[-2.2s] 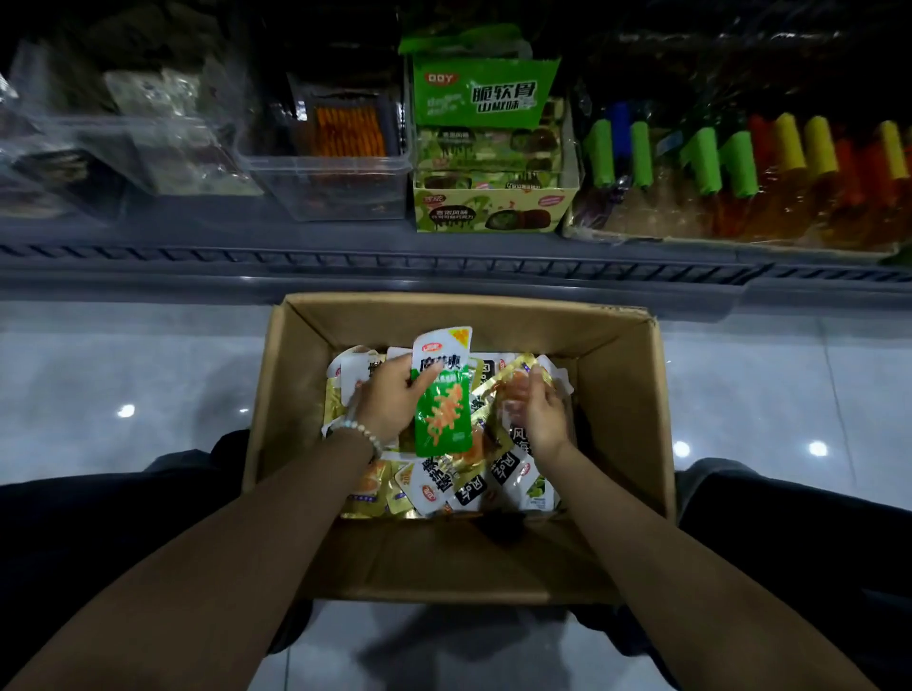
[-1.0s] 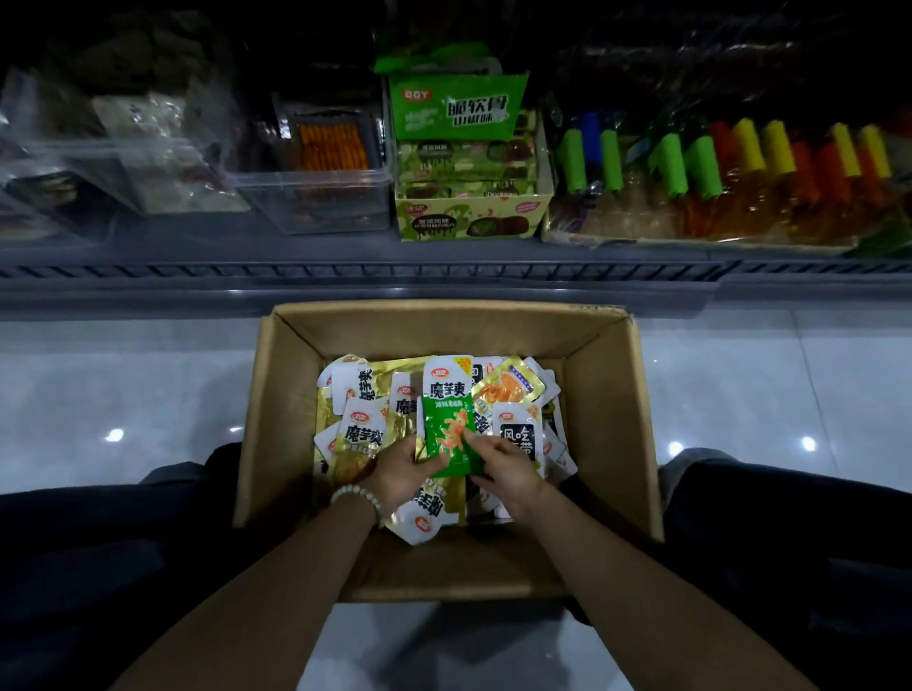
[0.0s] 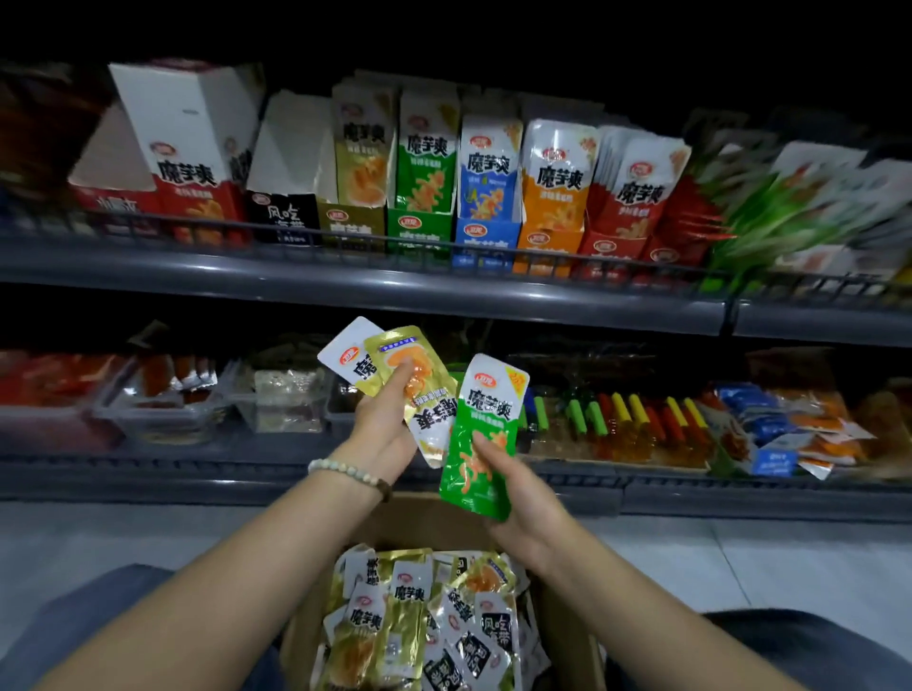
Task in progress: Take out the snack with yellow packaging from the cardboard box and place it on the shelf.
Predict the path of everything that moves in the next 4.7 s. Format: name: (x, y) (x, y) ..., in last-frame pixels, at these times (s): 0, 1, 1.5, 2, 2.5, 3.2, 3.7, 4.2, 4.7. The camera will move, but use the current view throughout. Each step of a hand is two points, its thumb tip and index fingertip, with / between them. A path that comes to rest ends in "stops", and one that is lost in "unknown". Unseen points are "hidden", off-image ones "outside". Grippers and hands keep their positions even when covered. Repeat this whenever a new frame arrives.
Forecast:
green and white snack packet: (483, 435) (518, 406) (502, 413) (505, 401) (477, 374) (458, 190) (437, 140) (425, 172) (424, 172)
pair of yellow snack packets: (400, 382) (455, 394) (444, 406) (441, 400) (422, 374) (355, 236) (342, 221) (335, 221) (346, 161)
left hand: (416, 362)/(418, 368) (452, 378)/(460, 382) (467, 366)/(434, 363) (432, 354)/(465, 379) (466, 367)/(468, 370) (378, 214)/(380, 209) (363, 185)/(379, 191) (351, 169)/(370, 190) (362, 184)/(358, 189)
right hand: (463, 444)/(454, 439) (501, 405)/(492, 407) (491, 405)/(477, 401) (502, 395)/(501, 384) (477, 366)/(482, 345) (480, 160)/(480, 151) (449, 110)/(457, 106) (427, 115)/(449, 84) (354, 102)/(354, 91)

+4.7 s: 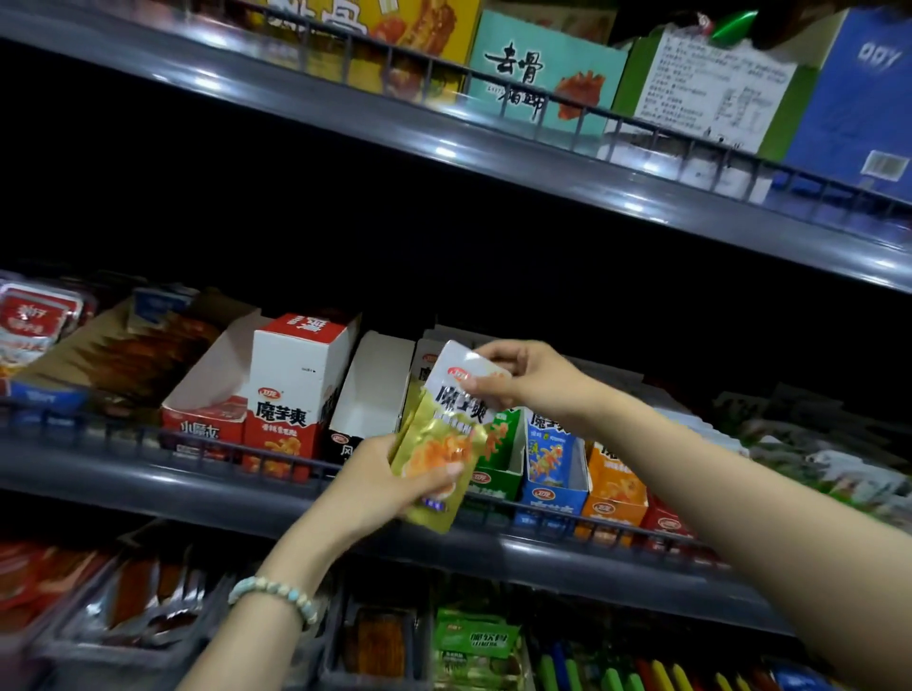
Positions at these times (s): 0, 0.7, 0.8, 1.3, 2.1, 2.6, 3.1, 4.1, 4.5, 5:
pair of yellow snack packets: (446, 435) (451, 374) (442, 384) (439, 395) stops
left hand: (462, 463)/(451, 459) (405, 416)/(398, 382) (408, 415)/(403, 380) (408, 414)/(404, 376) outside/(491, 623) outside outside outside outside outside
right hand: (465, 388)/(461, 374) (455, 341)/(465, 305) (442, 351)/(446, 315) (434, 371)/(432, 333) outside/(558, 635) outside outside outside outside outside

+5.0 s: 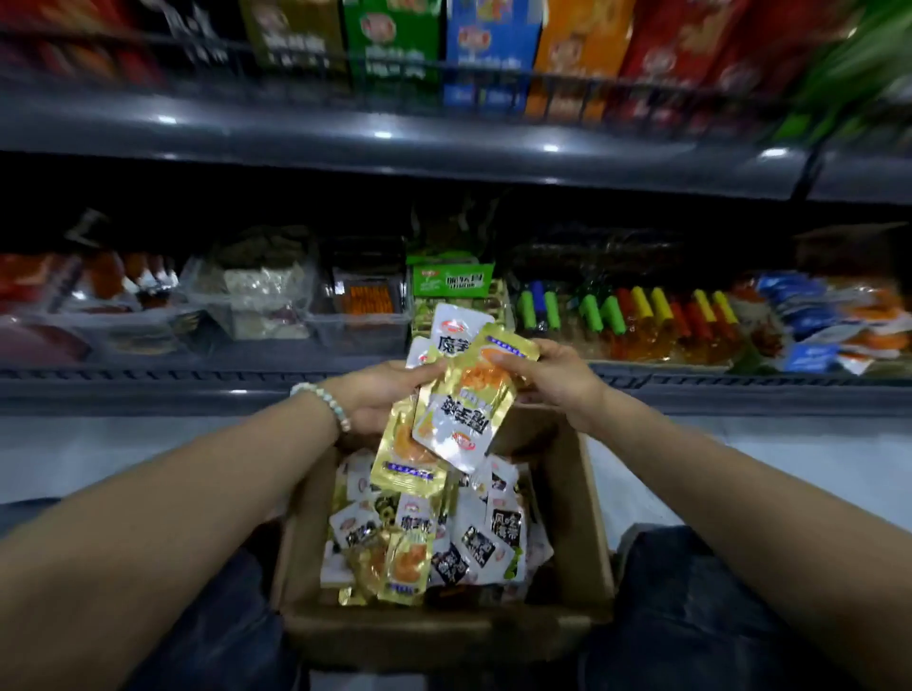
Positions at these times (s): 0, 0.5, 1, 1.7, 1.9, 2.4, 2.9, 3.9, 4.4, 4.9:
bunch of yellow snack packets: (450, 399) (457, 319) (463, 310) (456, 302) (462, 304) (463, 315) (457, 302) (376, 115) outside outside
left hand: (451, 364)/(459, 381) (422, 278)/(447, 290) (456, 268)/(468, 281) (402, 268)/(436, 276) (400, 237)/(465, 274) (439, 263)/(467, 287) (450, 277)/(453, 279) (349, 106)/(375, 98) outside outside
right hand: (487, 359)/(493, 356) (517, 304)/(552, 295) (478, 301)/(478, 296) (502, 287)/(499, 287) (490, 288)/(482, 300) (488, 287)/(484, 286) (465, 296)/(452, 283) (382, 101)/outside outside outside

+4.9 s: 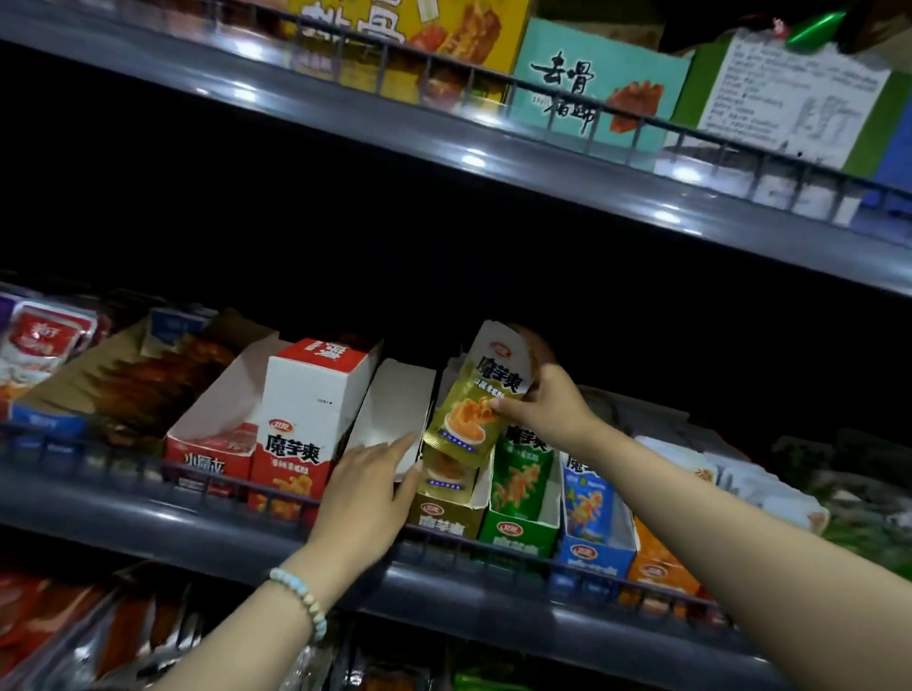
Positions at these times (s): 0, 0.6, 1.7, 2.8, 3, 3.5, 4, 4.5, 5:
bunch of yellow snack packets: (482, 395) (459, 434) (447, 418) stops
left hand: (424, 455)/(415, 416) (422, 450)/(428, 413) outside outside outside outside outside outside outside
right hand: (486, 403)/(495, 371) (459, 439)/(476, 372) outside outside outside outside outside outside outside

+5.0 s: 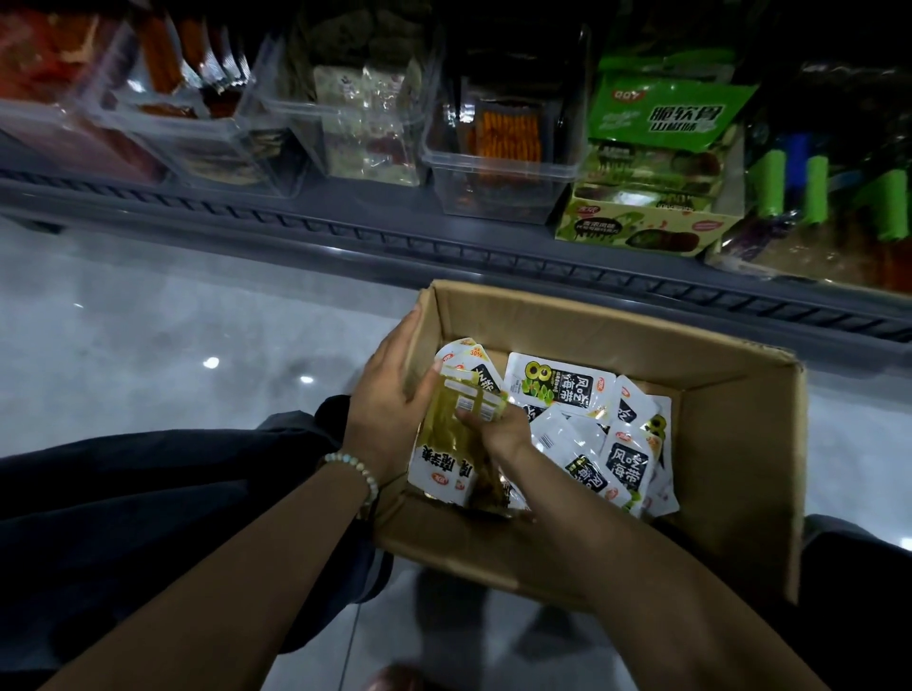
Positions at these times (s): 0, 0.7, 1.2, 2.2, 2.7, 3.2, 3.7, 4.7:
bunch of yellow snack packets: (456, 439) (705, 300) outside (883, 144) outside (891, 171) (896, 119) hidden
left hand: (439, 357)/(416, 304) (737, 339)/(684, 339) (861, 37)/(815, 137) outside/(711, 77) outside outside outside/(863, 4) outside
right hand: (455, 413)/(462, 407) (754, 223)/(718, 215) outside outside outside/(868, 39) outside/(878, 99) (898, 128)/(829, 120) unknown

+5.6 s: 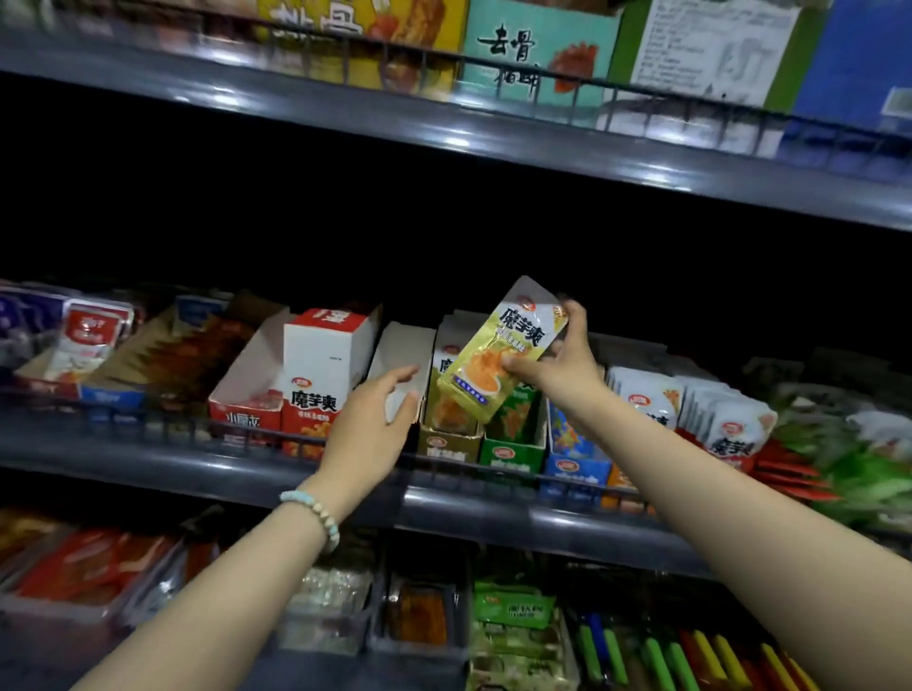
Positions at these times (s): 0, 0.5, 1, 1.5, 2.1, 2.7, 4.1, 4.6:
bunch of yellow snack packets: (503, 350) (458, 375) (458, 387) (468, 396) hidden hidden hidden hidden
left hand: (417, 388)/(419, 360) (428, 408)/(424, 381) (431, 408)/(424, 373) (472, 551)/(462, 505) outside outside outside outside
right hand: (506, 366)/(556, 301) (460, 381)/(482, 320) (458, 390)/(478, 330) (538, 507)/(547, 436) outside outside outside outside

